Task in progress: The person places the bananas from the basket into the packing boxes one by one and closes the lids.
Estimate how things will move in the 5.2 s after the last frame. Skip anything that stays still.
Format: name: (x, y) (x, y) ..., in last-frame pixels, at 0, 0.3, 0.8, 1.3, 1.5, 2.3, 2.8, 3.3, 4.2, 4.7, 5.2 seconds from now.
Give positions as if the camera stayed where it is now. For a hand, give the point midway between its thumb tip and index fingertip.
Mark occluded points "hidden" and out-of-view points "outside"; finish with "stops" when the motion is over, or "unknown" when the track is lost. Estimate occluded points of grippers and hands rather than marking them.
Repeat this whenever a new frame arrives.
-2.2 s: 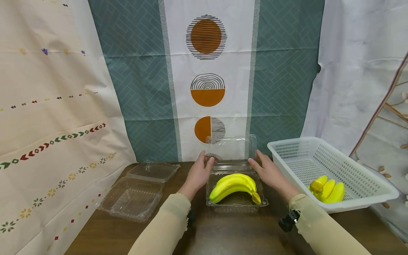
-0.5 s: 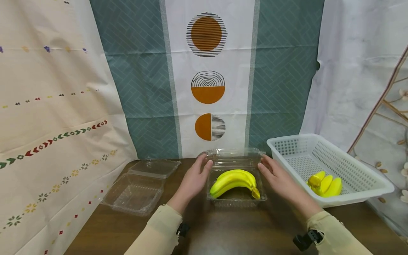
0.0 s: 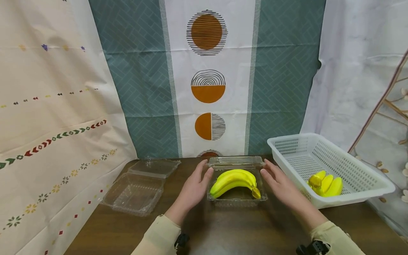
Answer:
left hand: (208, 164) (209, 170) (209, 179) (211, 185) (211, 186) (209, 188) (209, 189) (207, 190) (206, 197) stops
right hand: (261, 166) (261, 171) (260, 175) (259, 177) (258, 180) (259, 184) (259, 185) (259, 185) (259, 192) (261, 195) (262, 196)

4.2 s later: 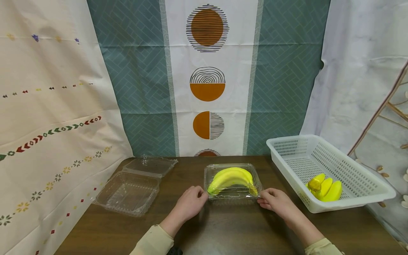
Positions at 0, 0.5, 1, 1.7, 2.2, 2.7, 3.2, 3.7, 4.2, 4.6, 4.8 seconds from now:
left hand: (203, 198) (201, 199) (202, 200) (202, 200) (202, 200) (202, 199) (203, 191) (207, 183) (214, 188) (216, 191) unknown
right hand: (258, 195) (259, 198) (260, 199) (261, 200) (261, 200) (259, 199) (260, 189) (257, 185) (248, 191) stops

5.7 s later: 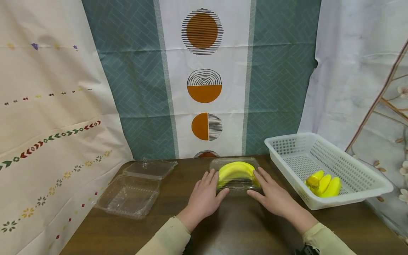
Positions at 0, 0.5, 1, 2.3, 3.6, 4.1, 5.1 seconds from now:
clear plastic clamshell box: (236, 175) (237, 171) (238, 168) (240, 163) (240, 159) stops
bunch of yellow bananas: (237, 171) (237, 168) (238, 165) (240, 159) (240, 156) stops
right hand: (249, 182) (249, 178) (250, 173) (250, 165) (250, 162) (250, 161) (246, 161)

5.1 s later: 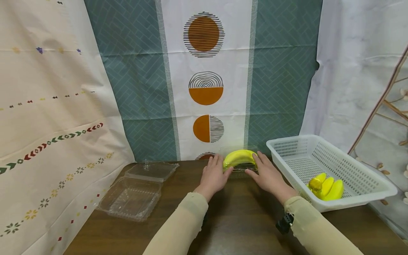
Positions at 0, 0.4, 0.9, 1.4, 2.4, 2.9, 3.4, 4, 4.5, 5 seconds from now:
left hand: (226, 162) (219, 161) (213, 163) (206, 164) (183, 168) (171, 170) (160, 174) (153, 175) (146, 176) (136, 177)
right hand: (248, 163) (241, 165) (232, 170) (225, 175) (204, 187) (195, 193) (188, 199) unknown

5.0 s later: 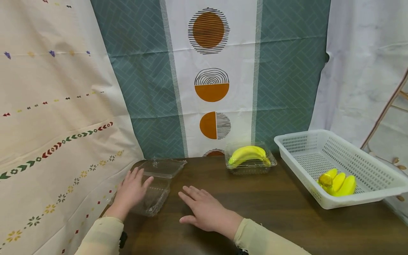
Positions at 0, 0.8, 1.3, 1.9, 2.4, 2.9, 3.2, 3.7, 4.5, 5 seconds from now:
clear plastic clamshell box: (147, 186) (147, 186) (146, 186) (147, 186) (148, 187) (154, 187) (158, 187) (166, 186) (175, 186) (182, 185)
left hand: (145, 174) (130, 179) (126, 182) (126, 185) (128, 186) (131, 187) (135, 188) (145, 188) (156, 191) (165, 193)
right hand: (177, 207) (166, 214) (157, 219) unknown

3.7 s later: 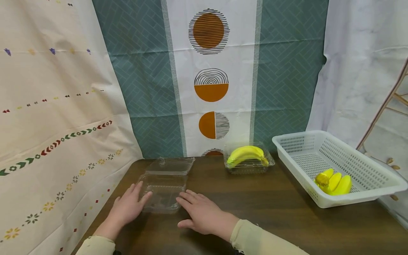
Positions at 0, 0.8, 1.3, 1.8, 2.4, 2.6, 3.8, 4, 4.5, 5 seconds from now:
clear plastic clamshell box: (165, 185) (174, 185) (182, 184) (186, 184) (192, 184) stops
left hand: (144, 187) (156, 189) (164, 191) (170, 193) (176, 195) (177, 196) (173, 199) stops
right hand: (174, 213) (188, 209) unknown

